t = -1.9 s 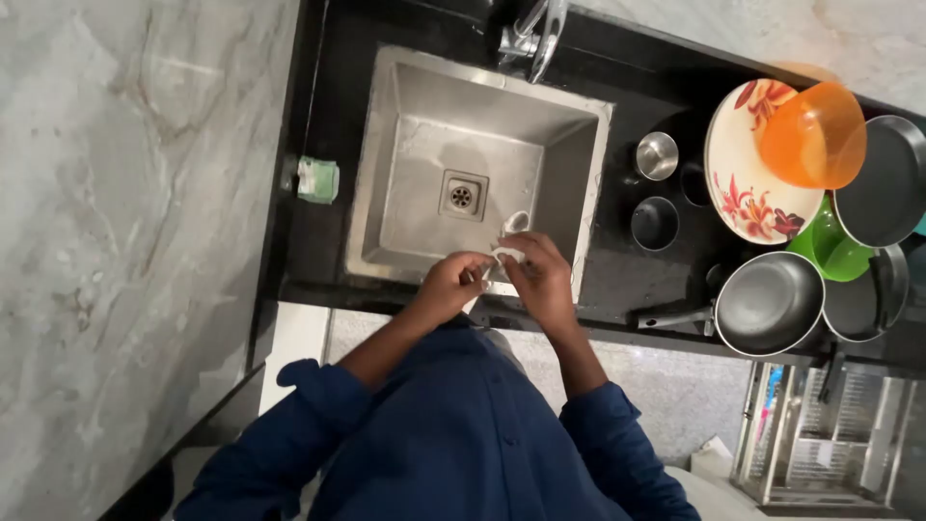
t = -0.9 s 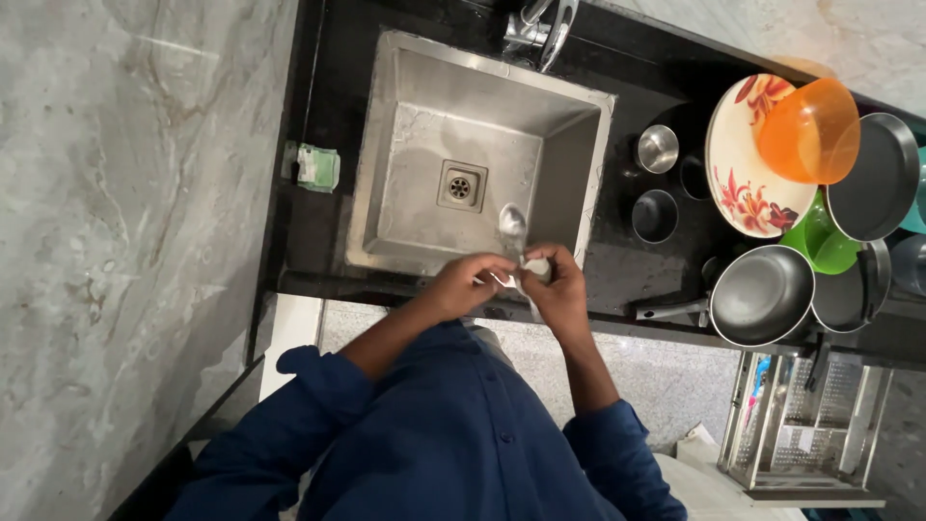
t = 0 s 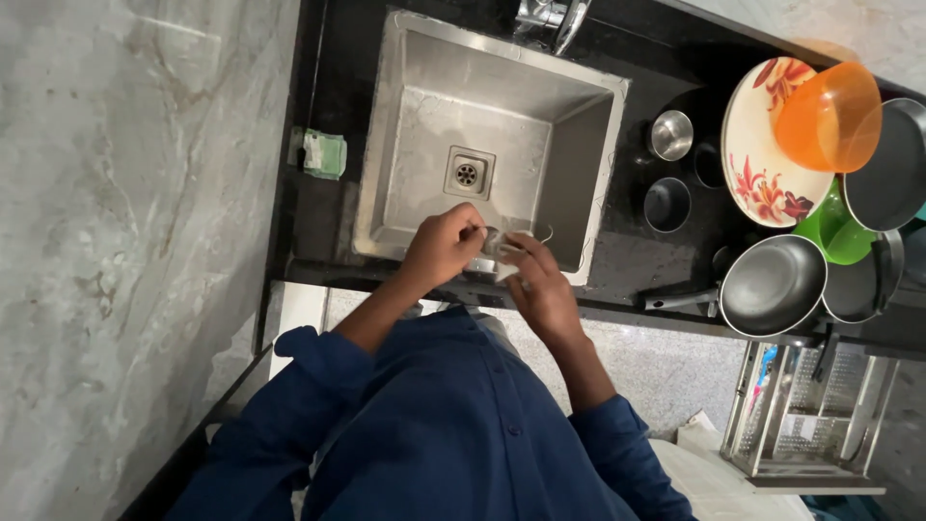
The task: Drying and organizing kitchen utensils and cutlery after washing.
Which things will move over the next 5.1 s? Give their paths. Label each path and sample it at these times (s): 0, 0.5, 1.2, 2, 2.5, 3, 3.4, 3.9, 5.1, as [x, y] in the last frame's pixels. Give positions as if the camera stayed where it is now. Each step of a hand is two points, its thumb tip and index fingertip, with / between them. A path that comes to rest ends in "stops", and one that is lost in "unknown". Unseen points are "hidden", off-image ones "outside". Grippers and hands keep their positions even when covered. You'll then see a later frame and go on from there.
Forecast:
steel spoon: [517, 243] [518, 254] [533, 263] [585, 249] [591, 260] [562, 245] [563, 273] [558, 305] [539, 255]
white wiping cloth: [511, 250] [522, 261] [573, 269] [583, 266] [643, 243] [582, 293] [630, 243] [614, 245] [680, 237]
left hand: [486, 235]/[479, 231] [482, 232]/[475, 233] [489, 253]/[477, 251] [533, 261]/[531, 274] [537, 267]/[536, 283] [570, 249]/[560, 216] [570, 276]/[571, 269] [573, 291]/[583, 279] [547, 243]/[545, 221]
right hand: [510, 279]/[505, 256] [518, 276]/[510, 255] [577, 266]/[575, 255] [586, 287]/[583, 264] [625, 259]/[640, 223] [585, 281]/[581, 276] [634, 283]/[636, 267] [621, 265]/[620, 253] [547, 303]/[563, 262]

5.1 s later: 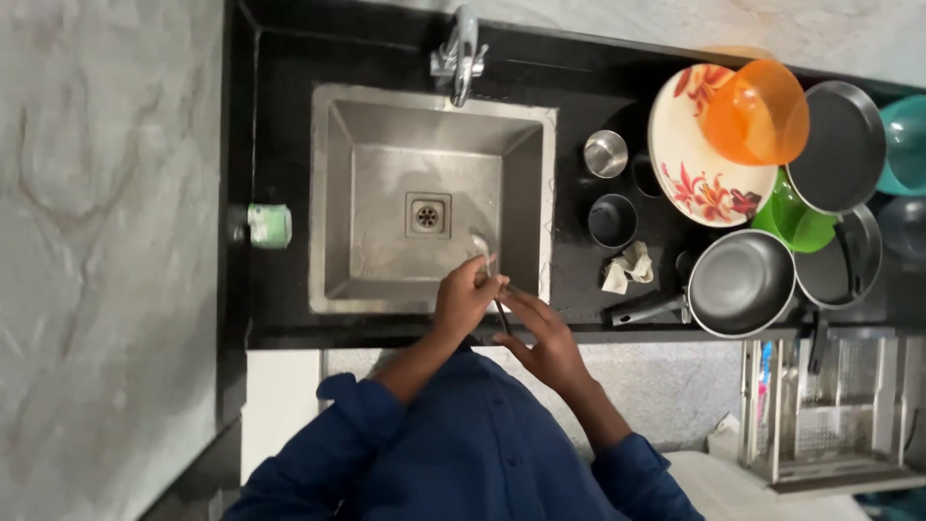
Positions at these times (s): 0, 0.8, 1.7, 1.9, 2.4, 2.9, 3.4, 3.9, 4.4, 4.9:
steel spoon: [493, 289] [520, 309] [629, 403] [677, 432] [743, 480] [775, 485] [804, 449] [830, 427] [782, 409] [753, 409]
left hand: [497, 277]/[494, 255] [477, 283]/[481, 277] [579, 355]/[583, 344] [630, 381]/[636, 372] [711, 431]/[722, 426] [751, 440]/[753, 433] [778, 411]/[783, 404] [802, 399]/[817, 389] [772, 386]/[783, 376] [730, 382]/[742, 373]
right hand: [495, 339]/[501, 297] [568, 342]/[552, 333] [651, 443]/[646, 428] [688, 469]/[682, 460] [727, 513]/[724, 503] [750, 520]/[746, 505] [780, 487]/[776, 483] [794, 461]/[786, 453] [754, 426]/[745, 419] [734, 423]/[724, 417]

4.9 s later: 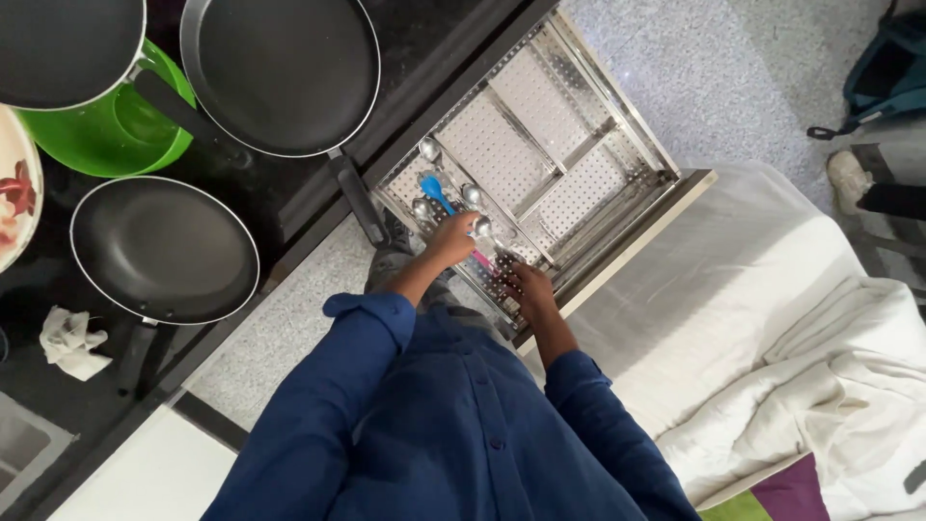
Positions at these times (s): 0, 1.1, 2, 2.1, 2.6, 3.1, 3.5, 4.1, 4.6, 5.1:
steel spoon: [501, 249] [502, 257] [520, 231] [520, 231] hidden hidden hidden hidden hidden hidden
white wiping cloth: [74, 343] [74, 343] [74, 343] [74, 343] [74, 343] [74, 343] [74, 343] [74, 343] [74, 343] [85, 360]
steel spoon: hidden hidden hidden hidden hidden [142, 336] [149, 333] [159, 330] outside [7, 495]
left hand: [468, 238]/[479, 212] [473, 247]/[479, 217] [384, 292]/[388, 286] [365, 301]/[365, 291] [258, 379]/[248, 369] [193, 464]/[179, 452] [140, 489]/[126, 477] [106, 484]/[103, 458] outside outside
right hand: [516, 265]/[511, 263] [509, 280]/[514, 281] [499, 265]/[499, 265] [480, 263]/[483, 263] [358, 342]/[361, 328] [194, 373]/[175, 361] [187, 268]/[200, 267] [143, 299]/[134, 293] outside [105, 370]/[71, 334]

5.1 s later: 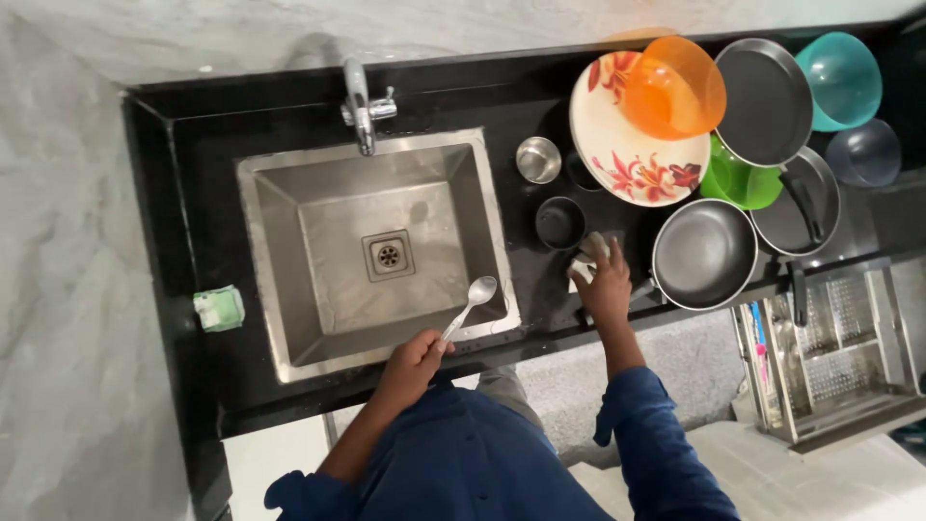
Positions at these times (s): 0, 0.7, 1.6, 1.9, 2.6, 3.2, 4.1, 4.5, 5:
white wiping cloth: [587, 259] [487, 277] [499, 351] [511, 380] [461, 397] [430, 339] [428, 318] [464, 311] [476, 337]
steel spoon: [464, 313] [469, 310] [519, 349] [527, 371] [475, 383] [421, 316] [425, 320] [437, 313] [451, 313]
left hand: [443, 343]/[448, 350] [455, 335]/[458, 336] [523, 383]/[525, 390] [489, 380]/[481, 371] [446, 357]/[435, 332] [400, 315]/[399, 293] [397, 301]/[388, 301] [404, 303]/[398, 299] [406, 286]/[401, 278]
right hand: [571, 272]/[593, 238] [494, 299]/[484, 277] [521, 347]/[522, 338] [533, 370]/[530, 356] [479, 376]/[470, 363] [436, 347]/[440, 328] [437, 333]/[430, 314] [473, 324]/[466, 302] [489, 336]/[491, 321]

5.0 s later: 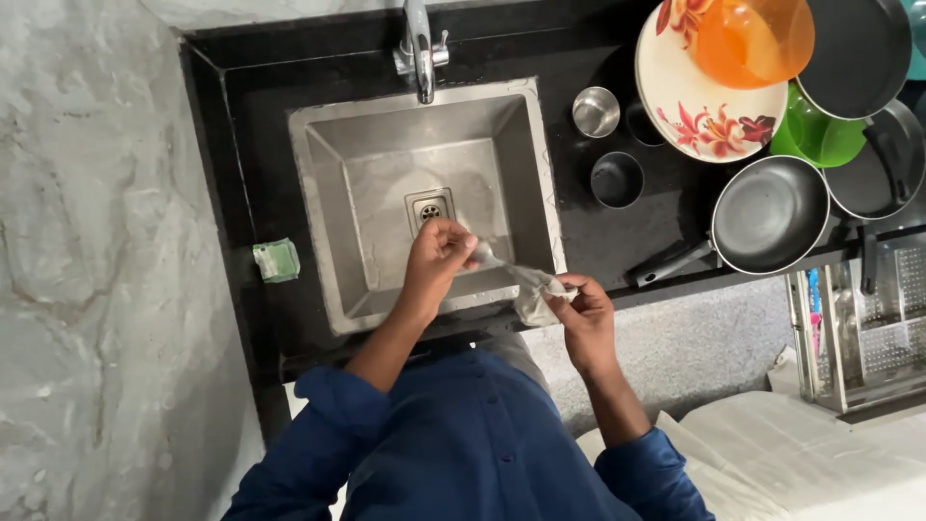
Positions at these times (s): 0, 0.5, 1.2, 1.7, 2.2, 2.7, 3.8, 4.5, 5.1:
white wiping cloth: [538, 295] [510, 304] [512, 267] [499, 263] [501, 257] [513, 264] [636, 211] stops
steel spoon: [514, 269] [496, 257] [484, 281] [486, 305] [493, 293] [488, 292] [514, 278] [627, 342] [743, 390]
left hand: [471, 239]/[464, 230] [496, 266]/[496, 249] [480, 285]/[485, 256] [486, 298]/[498, 297] [492, 292]/[496, 295] [487, 293]/[493, 319] [521, 291]/[517, 293] [599, 313]/[598, 310] [731, 360]/[731, 355]
right hand: [550, 295]/[554, 280] [515, 327]/[507, 302] [514, 262]/[510, 245] [519, 281]/[493, 257] [507, 266]/[496, 242] [514, 261]/[500, 255] [537, 318]/[527, 308] [664, 368]/[656, 365] [765, 424]/[753, 411]

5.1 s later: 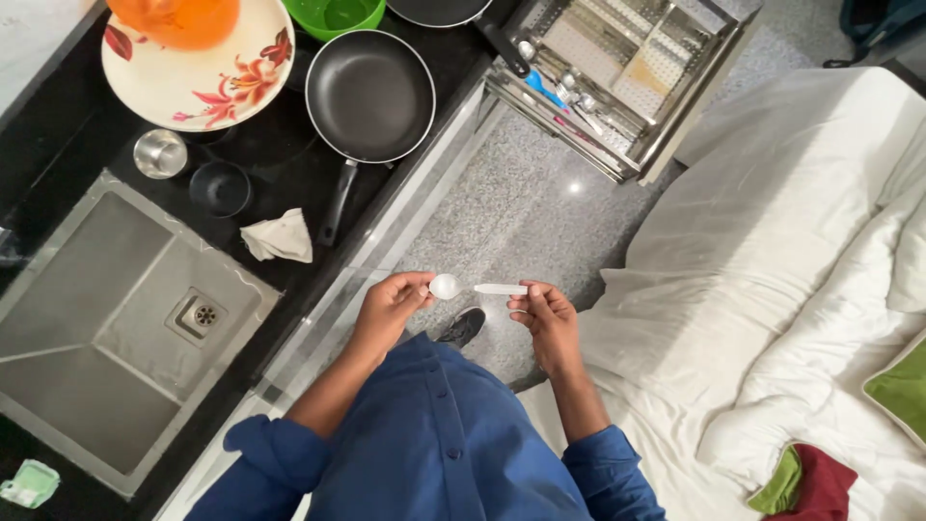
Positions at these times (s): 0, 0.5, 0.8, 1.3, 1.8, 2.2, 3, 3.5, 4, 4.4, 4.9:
steel spoon: [479, 288] [520, 274] [538, 259] [562, 197] [574, 158] [568, 162] [580, 157] [592, 170] [590, 168] [592, 168] [591, 153]
left hand: [423, 287]/[431, 277] [476, 255]/[477, 247] [497, 244]/[501, 233] [527, 187]/[531, 171] [547, 152]/[545, 138] [555, 142]/[553, 130] [566, 139]/[566, 132] [581, 162]/[574, 162] [578, 170]/[569, 167] [576, 168]/[569, 167] [533, 173]/[543, 170]
right hand: [537, 288]/[523, 285] [572, 297]/[565, 295] [582, 284]/[579, 284] [596, 225]/[594, 223] [605, 181]/[607, 179] [577, 189]/[581, 194] [590, 183]/[592, 183] [595, 176]/[590, 175] [599, 171]/[594, 170] [601, 171]/[597, 169] [608, 174]/[609, 173]

